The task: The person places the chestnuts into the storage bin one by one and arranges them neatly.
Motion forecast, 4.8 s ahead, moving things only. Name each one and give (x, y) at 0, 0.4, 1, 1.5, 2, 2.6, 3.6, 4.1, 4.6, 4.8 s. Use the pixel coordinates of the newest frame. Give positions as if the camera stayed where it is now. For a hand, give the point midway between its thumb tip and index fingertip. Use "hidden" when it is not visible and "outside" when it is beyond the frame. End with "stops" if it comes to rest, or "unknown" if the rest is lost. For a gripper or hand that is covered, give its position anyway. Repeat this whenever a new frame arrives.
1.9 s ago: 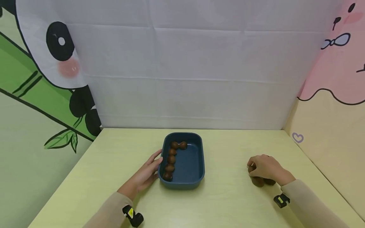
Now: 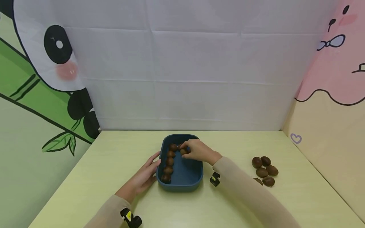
brown chestnut: (258, 181) (258, 181) (258, 181) (258, 181) (258, 181) (258, 181) (252, 182) (234, 172) (206, 161) (196, 159)
right hand: (176, 152) (174, 154) (174, 152) (179, 150) (203, 159) (240, 177) (243, 183) (226, 173) (198, 162) (188, 160)

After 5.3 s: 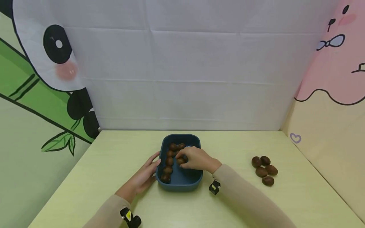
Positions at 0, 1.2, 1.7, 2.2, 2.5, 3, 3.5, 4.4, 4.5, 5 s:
brown chestnut: (256, 162) (256, 162) (256, 162) (256, 161) (256, 161) (256, 161) (255, 162) (212, 155) (206, 157) (183, 167)
right hand: (173, 162) (175, 160) (200, 152) (239, 156) (247, 160) (248, 160) (247, 161) (205, 156) (198, 158) (175, 168)

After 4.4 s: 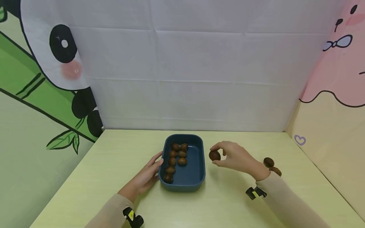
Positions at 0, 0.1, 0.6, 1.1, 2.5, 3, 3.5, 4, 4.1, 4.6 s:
brown chestnut: (214, 156) (208, 158) (185, 167) (182, 168) stops
brown chestnut: (271, 183) (271, 183) (271, 183) (271, 183) (271, 183) (271, 183) (271, 183) (272, 185) (273, 186) (264, 181)
right hand: (207, 157) (200, 158) (177, 168) (174, 169) (191, 164) (235, 169) (263, 182) (264, 186) (264, 187) (255, 182)

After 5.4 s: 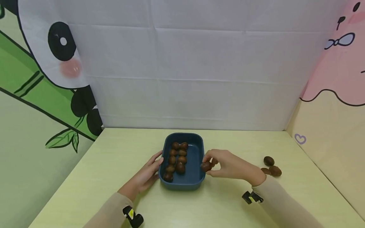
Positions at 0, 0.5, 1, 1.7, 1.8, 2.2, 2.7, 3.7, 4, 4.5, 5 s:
brown chestnut: (206, 167) (187, 176) (182, 178) (179, 178) stops
dark brown chestnut: (269, 161) (269, 161) (269, 161) (269, 161) (269, 161) (269, 161) (269, 161) (271, 160) (272, 159) (268, 156) (243, 148)
right hand: (200, 169) (182, 177) (177, 180) (175, 178) (175, 178) (177, 175) (206, 153) (259, 159) (261, 160) (257, 157) (231, 149)

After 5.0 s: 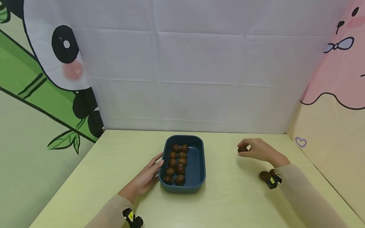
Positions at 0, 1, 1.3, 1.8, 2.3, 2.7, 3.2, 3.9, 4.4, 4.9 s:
dark brown chestnut: (243, 150) (194, 172) (192, 176) (190, 179) stops
brown chestnut: (264, 175) (264, 175) (264, 175) (264, 175) (264, 175) (264, 175) (264, 175) (264, 176) (262, 175) (241, 166)
right hand: (232, 151) (185, 176) (184, 180) (184, 181) (187, 172) (213, 168) (247, 171) (256, 176) (253, 174) (232, 166)

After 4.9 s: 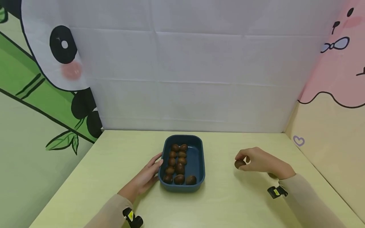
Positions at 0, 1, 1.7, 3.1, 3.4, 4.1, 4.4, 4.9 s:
brown chestnut: (240, 164) (191, 165) (191, 170) stops
brown chestnut: (273, 175) (273, 175) (273, 175) (273, 175) (273, 175) (272, 172) (266, 171) (247, 163)
right hand: (231, 164) (184, 166) (185, 170) (234, 159) (253, 164) (262, 172) (256, 172) (237, 165)

